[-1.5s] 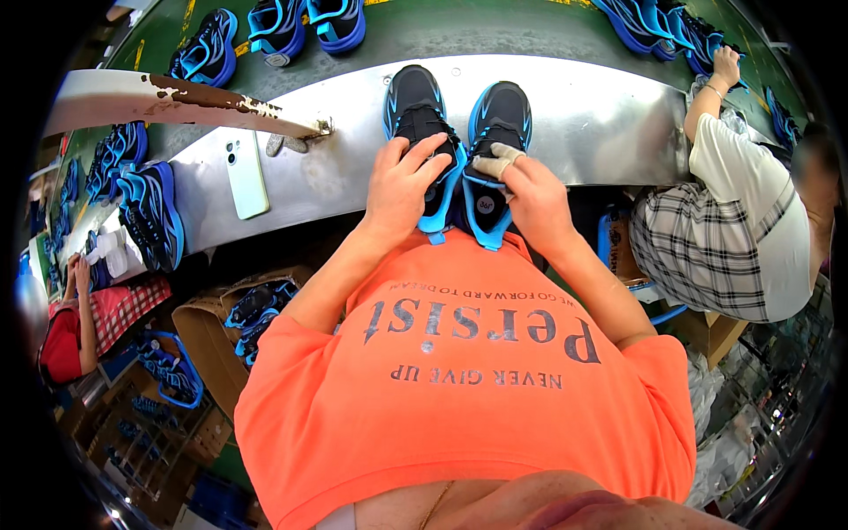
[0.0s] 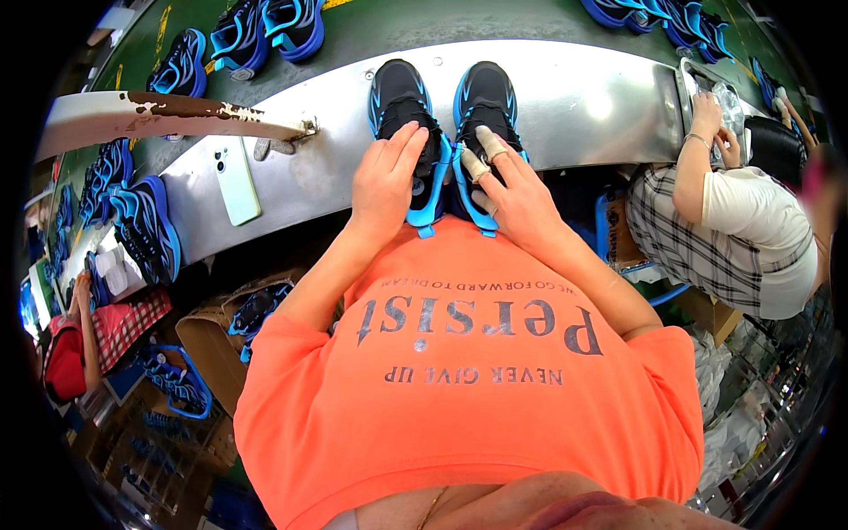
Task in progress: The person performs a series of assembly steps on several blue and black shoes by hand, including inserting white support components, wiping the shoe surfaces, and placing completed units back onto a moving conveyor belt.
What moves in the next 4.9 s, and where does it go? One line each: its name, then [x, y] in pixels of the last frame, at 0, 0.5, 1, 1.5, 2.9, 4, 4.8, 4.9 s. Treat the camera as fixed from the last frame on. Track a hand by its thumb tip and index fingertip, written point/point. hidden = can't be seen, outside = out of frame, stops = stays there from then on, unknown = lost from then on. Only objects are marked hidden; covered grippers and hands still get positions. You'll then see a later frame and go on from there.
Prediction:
black and blue sneaker: [408, 139] [411, 136] [411, 139] [416, 139] [427, 142] stops
black and blue sneaker: [485, 139] [486, 138] [488, 142] [489, 144] [500, 150] stops
left hand: [407, 165]/[426, 133] [429, 145]/[423, 127] [423, 151]/[426, 125] [416, 155]/[426, 124] [447, 166]/[441, 141] [426, 163]/[437, 127] [418, 185]/[431, 180] [421, 183]/[433, 179]
right hand: [482, 186]/[466, 152] [487, 170]/[481, 141] [495, 170]/[488, 148] [494, 168]/[496, 143] [531, 134]/[527, 114] [497, 119]/[489, 108] [429, 166]/[406, 148] [427, 164]/[411, 143]

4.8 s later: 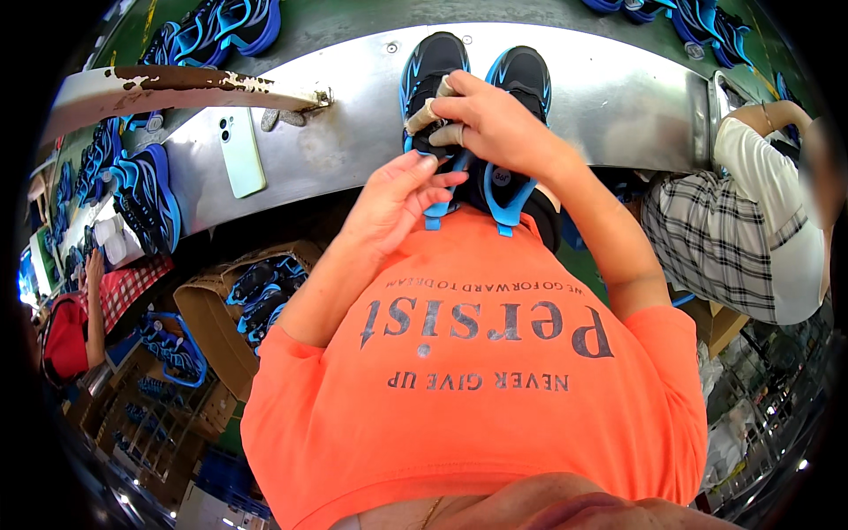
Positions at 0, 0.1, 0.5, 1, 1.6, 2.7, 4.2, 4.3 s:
black and blue sneaker: [432, 119] [434, 119] [435, 120] [434, 116] [434, 118] [353, 1] outside outside
black and blue sneaker: [514, 126] [514, 126] [514, 126] [514, 126] [514, 126] [425, 16] outside outside
black and blue sneaker: [603, 5] [603, 5] [603, 5] [603, 5] [603, 5] [603, 5] [426, 133] [426, 134]
black and blue sneaker: [643, 9] [643, 9] [643, 9] [643, 9] [643, 9] [643, 9] [517, 135] [518, 134]
left hand: [425, 158]/[440, 155] [429, 158]/[442, 154] [429, 155]/[443, 153] [428, 159]/[444, 156] [429, 160]/[445, 157] [393, 10]/[380, 21] [414, 157]/[439, 141] [417, 158]/[441, 142]
right hand: [438, 141]/[415, 121] [437, 139]/[421, 116] [436, 141]/[426, 115] [439, 141]/[421, 117] [438, 144]/[423, 123] [572, 85]/[564, 75] [495, 164]/[478, 128] [495, 162]/[476, 128]

